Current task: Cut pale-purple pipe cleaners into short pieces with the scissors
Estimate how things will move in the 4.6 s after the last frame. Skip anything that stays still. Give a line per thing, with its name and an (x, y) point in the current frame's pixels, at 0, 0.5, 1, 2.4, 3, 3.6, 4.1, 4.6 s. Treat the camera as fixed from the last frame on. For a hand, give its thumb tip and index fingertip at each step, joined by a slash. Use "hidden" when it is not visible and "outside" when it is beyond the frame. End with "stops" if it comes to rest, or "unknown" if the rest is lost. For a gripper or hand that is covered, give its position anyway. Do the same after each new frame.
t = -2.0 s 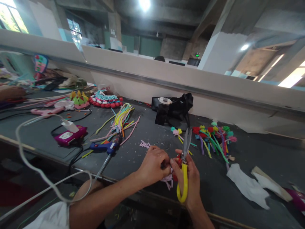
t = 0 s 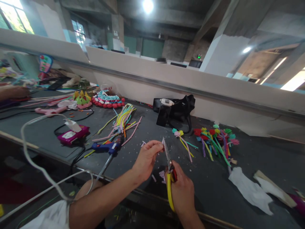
yellow and red handled scissors: (170, 172) (170, 171) (185, 169) (191, 167) (189, 167) (184, 166) (182, 167) (188, 165)
short pale-purple pipe cleaner piece: (163, 142) (163, 142) (156, 143) hidden hidden hidden hidden hidden
left hand: (163, 146)/(163, 147) (163, 146)/(163, 147) (155, 145)/(156, 147) (163, 173)/(162, 172) (162, 171)/(164, 170) (166, 164)/(169, 159) (168, 168)/(171, 162) (172, 165)/(172, 164)
right hand: (170, 169)/(169, 162) (169, 168)/(170, 161) (178, 163)/(178, 160) (182, 161)/(183, 157) (181, 161)/(181, 157) (176, 163)/(178, 156) (172, 164)/(175, 154) (179, 162)/(182, 153)

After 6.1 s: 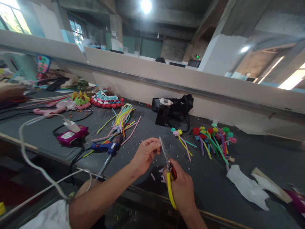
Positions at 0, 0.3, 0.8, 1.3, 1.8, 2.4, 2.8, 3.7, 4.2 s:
yellow and red handled scissors: (169, 171) (169, 172) (181, 168) (187, 165) (187, 166) (169, 168) (169, 168) (188, 166) (190, 166)
short pale-purple pipe cleaner piece: (160, 141) (160, 140) (167, 150) (172, 169) (172, 156) (160, 140) (160, 140) (170, 155) (173, 163)
left hand: (162, 144)/(161, 145) (161, 144)/(160, 145) (166, 154)/(165, 155) (170, 165)/(170, 167) (171, 160)/(170, 159) (160, 143)/(159, 144) (161, 143)/(159, 145) (167, 157)/(167, 160) (172, 164)/(171, 167)
right hand: (167, 169)/(166, 161) (167, 169)/(165, 164) (171, 162)/(174, 157) (176, 160)/(180, 152) (177, 160)/(180, 152) (170, 167)/(170, 157) (170, 168)/(170, 158) (176, 160)/(182, 152) (176, 160)/(181, 152)

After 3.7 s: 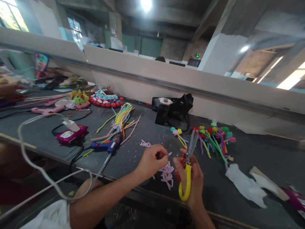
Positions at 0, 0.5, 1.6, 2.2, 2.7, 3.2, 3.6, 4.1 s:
yellow and red handled scissors: (188, 165) (190, 165) (168, 170) (167, 171) (167, 170) (173, 170) (181, 167) (175, 161)
short pale-purple pipe cleaner piece: (170, 154) (173, 162) (159, 140) (159, 139) (159, 139) (161, 142) (154, 147) hidden
left hand: (167, 156)/(167, 159) (171, 164)/(171, 166) (161, 143)/(160, 145) (160, 143)/(159, 145) (160, 143)/(158, 144) (162, 146)/(161, 148) (155, 149)/(157, 148) (176, 159)/(174, 162)
right hand: (176, 159)/(182, 151) (176, 159)/(181, 151) (165, 168)/(167, 158) (166, 168)/(166, 160) (165, 168)/(164, 163) (167, 164)/(168, 160) (172, 162)/(175, 155) (175, 163)/(177, 150)

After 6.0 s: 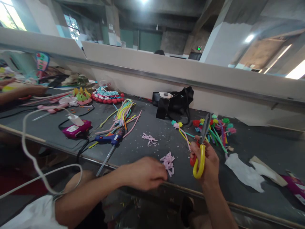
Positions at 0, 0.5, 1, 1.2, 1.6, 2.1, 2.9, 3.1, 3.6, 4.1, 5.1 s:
yellow and red handled scissors: (202, 146) (189, 143) (177, 141) (178, 142) (181, 143) (168, 153) (169, 159) (169, 159) (169, 159) (177, 156) (183, 151)
short pale-purple pipe cleaner piece: hidden (155, 165) (163, 139) (165, 139) (169, 141) (161, 128) (161, 129) (161, 129) (161, 129) (167, 137) (170, 149)
left hand: (162, 183)/(166, 185) (153, 166)/(153, 164) (160, 144)/(161, 144) (165, 144)/(164, 143) (171, 146)/(169, 146) (162, 131)/(161, 133) (163, 133)/(162, 135) (163, 133)/(162, 134) (163, 133)/(162, 134) (166, 140)/(166, 142) (170, 151)/(170, 153)

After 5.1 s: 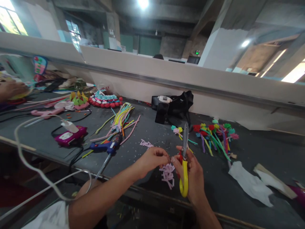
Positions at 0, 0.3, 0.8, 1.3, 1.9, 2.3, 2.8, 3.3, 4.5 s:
yellow and red handled scissors: (184, 161) (185, 162) (168, 169) (168, 170) (168, 170) (170, 170) (183, 165) (188, 161) (168, 168)
short pale-purple pipe cleaner piece: (170, 160) (170, 153) (159, 138) (159, 138) (159, 138) (159, 138) (170, 153) (172, 160) (159, 140)
left hand: (171, 161)/(170, 164) (169, 157)/(169, 157) (160, 142)/(159, 143) (161, 142)/(159, 143) (160, 142)/(159, 143) (160, 142)/(159, 144) (167, 156)/(168, 158) (171, 161)/(172, 164) (160, 142)/(160, 144)
right hand: (173, 159)/(177, 149) (175, 158)/(178, 150) (163, 167)/(168, 159) (164, 167)/(168, 159) (166, 168)/(167, 162) (166, 166)/(168, 161) (173, 161)/(177, 154) (175, 158)/(180, 148) (169, 168)/(170, 159)

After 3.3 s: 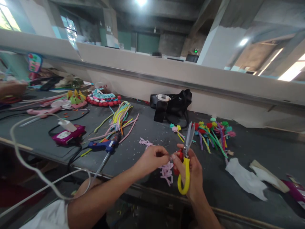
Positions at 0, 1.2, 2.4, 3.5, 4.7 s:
yellow and red handled scissors: (186, 158) (167, 166) (183, 158) (184, 161) (165, 169)
short pale-purple pipe cleaner piece: (170, 158) (158, 138) (169, 159) (163, 143) (156, 137)
left hand: (169, 159)/(170, 161) (159, 140)/(158, 142) (167, 159)/(167, 161) (163, 147)/(162, 149) (157, 139)/(157, 143)
right hand: (174, 156)/(178, 146) (167, 165)/(168, 156) (172, 156)/(177, 147) (175, 157)/(178, 150) (161, 166)/(161, 161)

